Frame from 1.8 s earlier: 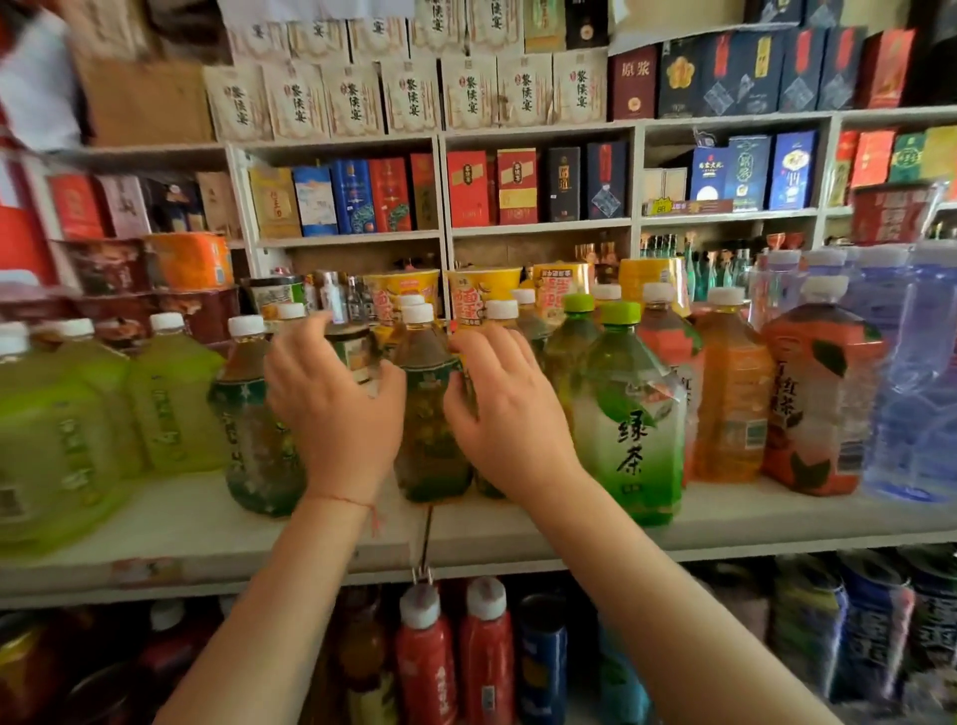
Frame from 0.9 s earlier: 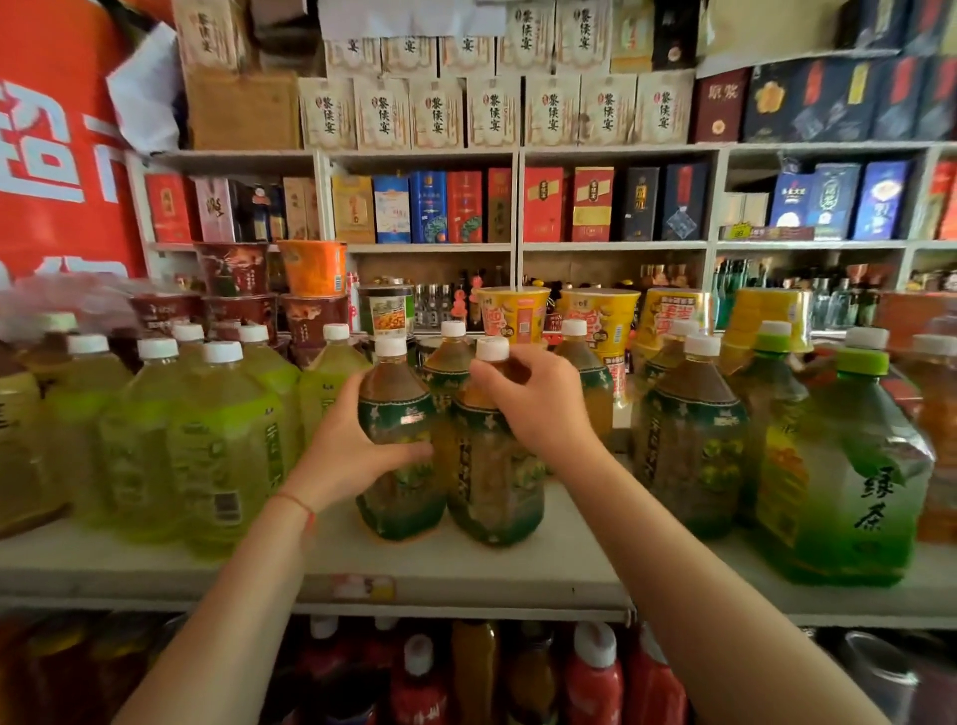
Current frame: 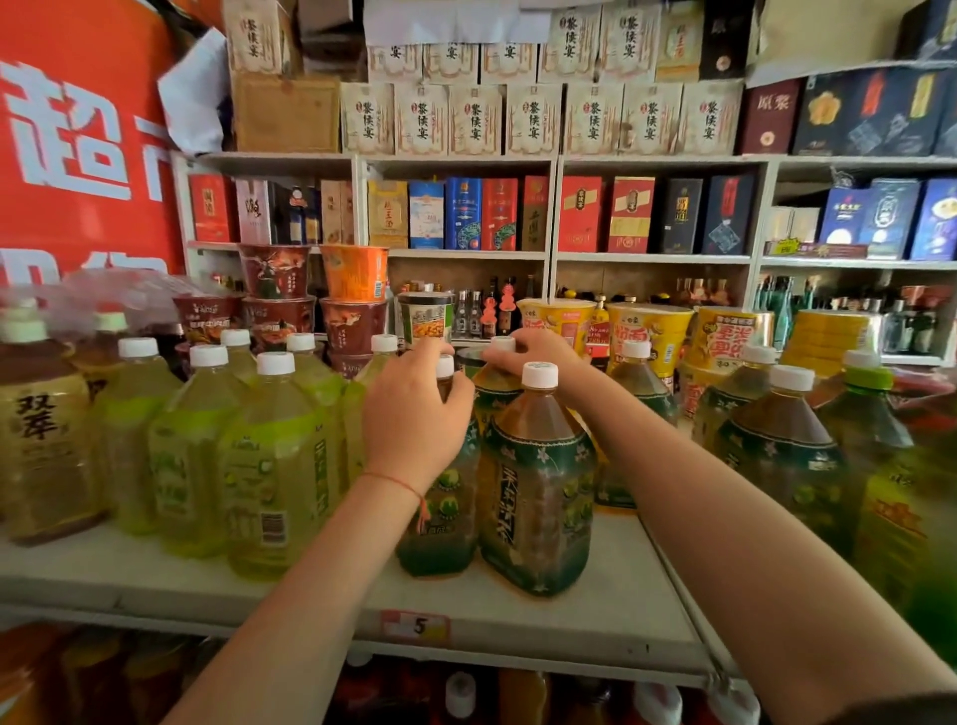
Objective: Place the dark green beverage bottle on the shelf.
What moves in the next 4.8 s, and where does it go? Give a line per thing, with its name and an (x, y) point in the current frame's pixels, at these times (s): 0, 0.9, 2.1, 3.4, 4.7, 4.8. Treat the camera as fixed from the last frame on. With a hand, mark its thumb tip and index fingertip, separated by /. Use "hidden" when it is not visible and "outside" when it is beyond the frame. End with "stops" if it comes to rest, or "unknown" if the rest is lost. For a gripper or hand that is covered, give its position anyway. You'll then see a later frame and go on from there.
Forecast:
dark green tea bottle: (778, 466) (778, 466) (694, 505) (670, 506) (643, 503) (643, 503)
dark green tea bottle: (636, 419) (626, 434) (574, 391) stops
dark green tea bottle: (733, 407) (733, 407) (733, 407) (694, 448) (703, 457) (703, 457)
green tea bottle with green cap: (924, 531) (924, 531) (924, 531) (924, 531) (870, 518) (831, 514)
left hand: (461, 363)/(452, 344) (574, 416)/(550, 364) (702, 475)/(636, 386) (741, 484)/(695, 433) outside/(885, 427) outside/(843, 426)
right hand: (478, 352)/(505, 369) (612, 346)/(634, 357) (663, 374)/(677, 338) (671, 389)/(663, 369) (917, 422)/(903, 409) (885, 441)/(856, 396)

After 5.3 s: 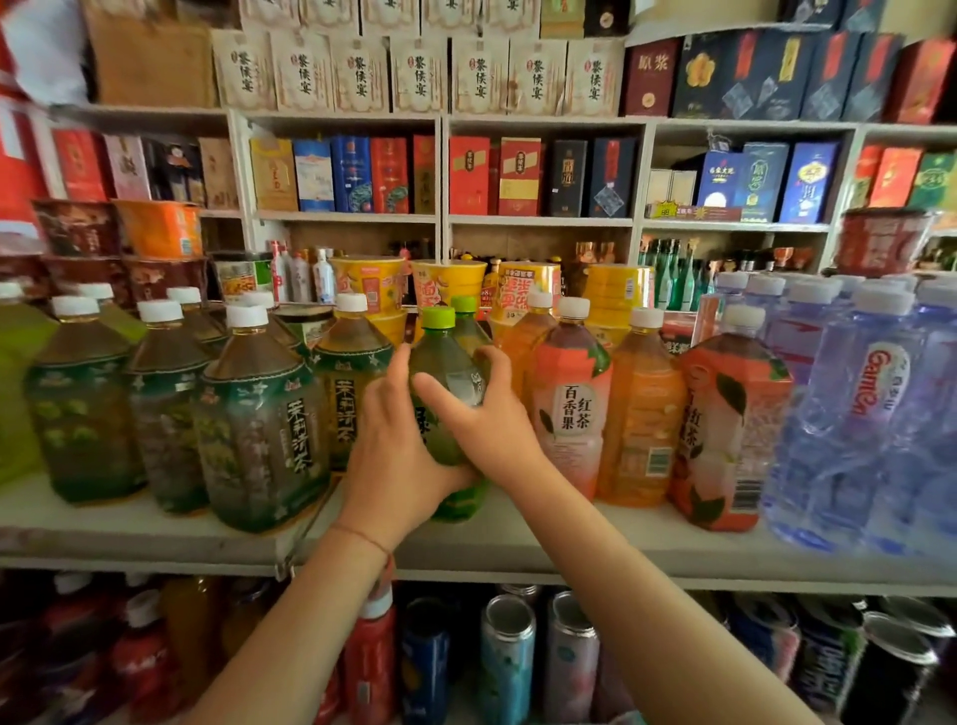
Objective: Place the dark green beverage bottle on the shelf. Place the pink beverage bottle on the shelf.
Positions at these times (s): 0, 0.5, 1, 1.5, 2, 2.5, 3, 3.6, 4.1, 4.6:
green tea bottle with green cap: (443, 419) (427, 412) stops
pink tea bottle: (568, 401) (568, 401) (562, 401) (540, 403) (581, 407) (617, 398) (659, 388) (624, 400) (638, 391) (660, 379)
orange drink bottle: (640, 411) (640, 411) (634, 414) (625, 421) (686, 440) (681, 431) (551, 429) (556, 422) stops
orange drink bottle: (528, 336) (528, 336) (528, 336) (528, 336) (528, 336) (528, 336) (528, 336) (528, 336) (528, 336) (544, 313)
left hand: (484, 466)/(404, 342) (493, 392)/(469, 337) (584, 402)/(530, 324) (547, 393)/(494, 345) (596, 422)/(560, 385) (578, 357)/(604, 376) (590, 427)/(526, 291) (607, 427)/(576, 340) (602, 430)/(576, 344) (598, 431)/(577, 342)
right hand: (415, 379)/(478, 346) (551, 291)/(551, 286) (616, 320)/(627, 314) (569, 345)/(585, 352) (662, 303)/(660, 328) (658, 312)/(660, 324) (522, 318)/(533, 344) (605, 384)/(593, 312) (637, 369)/(632, 327) (526, 344)/(537, 328)

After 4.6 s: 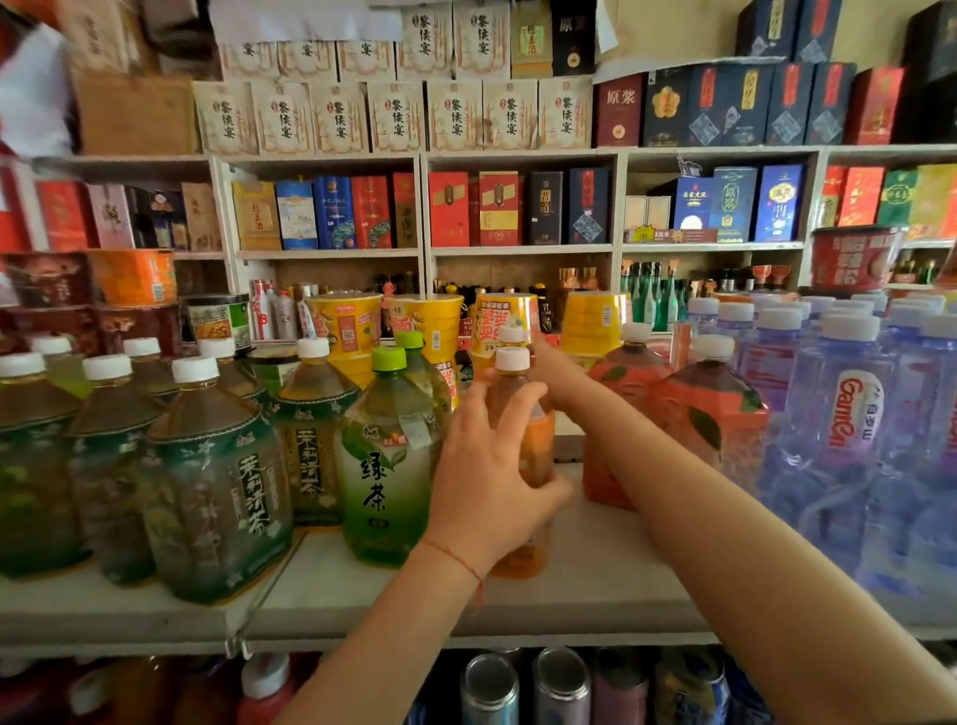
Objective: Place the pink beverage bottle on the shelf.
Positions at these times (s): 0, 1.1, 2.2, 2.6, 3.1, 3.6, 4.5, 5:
pink tea bottle: (625, 416) (625, 416) (625, 416) (625, 416) (643, 410) (657, 440) (705, 445) (850, 462)
pink tea bottle: (707, 433) (700, 461) (655, 458) (600, 467) (602, 468) (600, 471) (600, 473) (627, 467)
orange drink bottle: (517, 463) (495, 459) stops
orange drink bottle: (511, 347) (520, 379) stops
left hand: (568, 470)/(541, 378) (627, 489)/(609, 430) (673, 506)/(600, 407) (655, 477)/(570, 367) (646, 451)/(607, 377) (643, 453)/(602, 377) (644, 458)/(600, 379) (676, 444)/(625, 375)
right hand: (497, 379)/(508, 361) (687, 340)/(688, 319) (626, 350)/(642, 380) (584, 347)/(576, 379) (593, 415)/(676, 388) (607, 451)/(619, 414) (622, 465)/(695, 436) (646, 576)/(664, 459)

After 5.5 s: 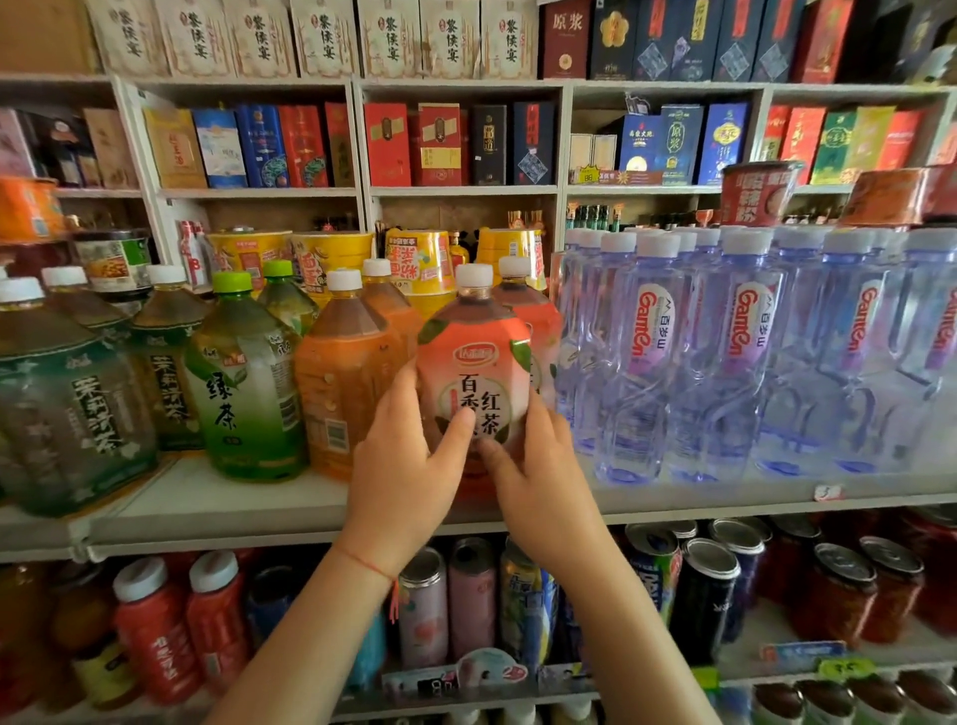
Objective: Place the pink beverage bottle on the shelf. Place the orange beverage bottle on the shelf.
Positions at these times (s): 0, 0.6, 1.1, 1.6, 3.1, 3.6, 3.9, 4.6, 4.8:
green tea bottle with green cap: (245, 381) (245, 381) (245, 381) (245, 381) (218, 401) (186, 395) stops
pink tea bottle: (474, 381) (521, 382) (514, 386) (519, 383) stops
orange drink bottle: (345, 380) (345, 380) (345, 380) (345, 380) (290, 397) (244, 408) (254, 398) (250, 397) (246, 398)
orange drink bottle: (392, 311) (392, 311) (392, 311) (392, 311) (392, 311) (392, 311) (369, 349) (372, 365) (365, 371)
left hand: (469, 405)/(432, 352) (552, 454)/(506, 382) (535, 393)/(514, 359) (501, 388)/(479, 369) (192, 371)/(194, 312) (270, 375)/(272, 338) (296, 371)/(286, 349) stops
right hand: (478, 438)/(510, 385) (511, 416)/(533, 376) (506, 386)/(513, 371) (521, 389)/(586, 327) (251, 419)/(349, 381) (261, 443)/(292, 383) (369, 371)/(406, 341) (338, 384)/(434, 348) (348, 389)/(419, 363)

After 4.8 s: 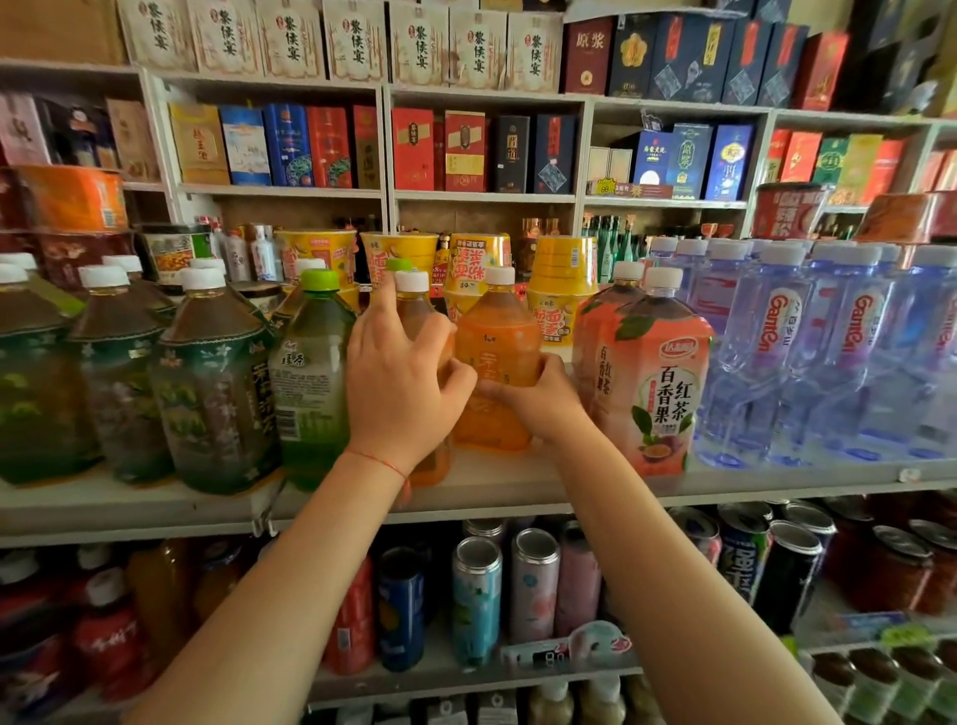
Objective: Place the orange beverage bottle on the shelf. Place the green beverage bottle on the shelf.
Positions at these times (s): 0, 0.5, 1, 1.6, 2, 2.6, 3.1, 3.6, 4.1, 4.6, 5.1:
green tea bottle with green cap: (316, 384) (316, 384) (316, 384) (316, 384) (316, 384) (316, 384) (316, 384) (316, 384) (337, 389) (324, 397) (327, 396)
green tea bottle with green cap: (398, 271) (398, 271) (398, 271) (398, 271) (398, 271) (398, 271) (398, 271) (398, 271) (398, 271) (398, 271) (392, 311)
orange drink bottle: (417, 383) (417, 384) (418, 383) (440, 382) (488, 385) (504, 385) (512, 386) (527, 385) stops
orange drink bottle: (498, 362) (501, 358) (495, 357) (487, 327) stops
left hand: (458, 355)/(441, 338) (454, 368)/(438, 345) (449, 368)/(439, 336) (414, 346)/(395, 302) (479, 419)/(442, 371) (450, 332)/(513, 360) (455, 338)/(515, 355) (357, 354)/(364, 334) (277, 352)/(276, 319) (319, 360)/(301, 271) (357, 360)/(340, 316)
right hand: (477, 378)/(527, 357) (478, 406)/(535, 372) (497, 406)/(535, 374) (397, 426)/(477, 372) (489, 431)/(514, 383) (571, 342)/(531, 374) (579, 331)/(531, 373) (466, 408)/(459, 348) (293, 426)/(362, 364) (260, 437)/(364, 377) (399, 362)/(390, 335)

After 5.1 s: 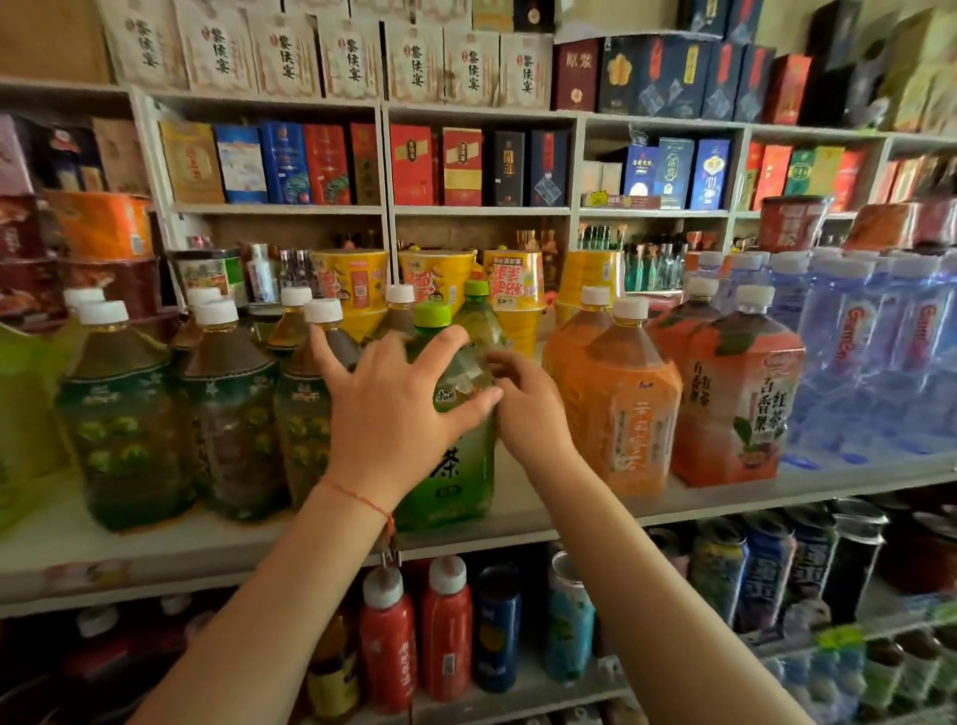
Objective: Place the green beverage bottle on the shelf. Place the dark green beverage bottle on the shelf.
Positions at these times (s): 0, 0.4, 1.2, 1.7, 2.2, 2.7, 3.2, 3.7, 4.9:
dark green tea bottle: (232, 414) (232, 414) (232, 414) (232, 414) (232, 414) (232, 414) (232, 414) (232, 414) (160, 426)
green tea bottle with green cap: (441, 420) (429, 420) (425, 421) (428, 421) (427, 418) (446, 410) (501, 396) (511, 403) (511, 403)
green tea bottle with green cap: (480, 332) (475, 352) (499, 376) (501, 389) (506, 389) (550, 363) stops
left hand: (492, 385)/(453, 341) (476, 387)/(434, 340) (467, 392)/(424, 344) (469, 393)/(426, 345) (473, 388)/(435, 341) (454, 485)/(388, 403) (501, 457)/(456, 380) (295, 411)/(269, 366) (193, 387)/(187, 339)
right hand: (498, 382)/(483, 356) (436, 355)/(500, 312) (448, 383)/(527, 319) (480, 389)/(516, 344) (481, 425)/(519, 366) (494, 422)/(509, 378) (511, 445)/(551, 381) (432, 434)/(415, 375) (244, 446)/(360, 393)

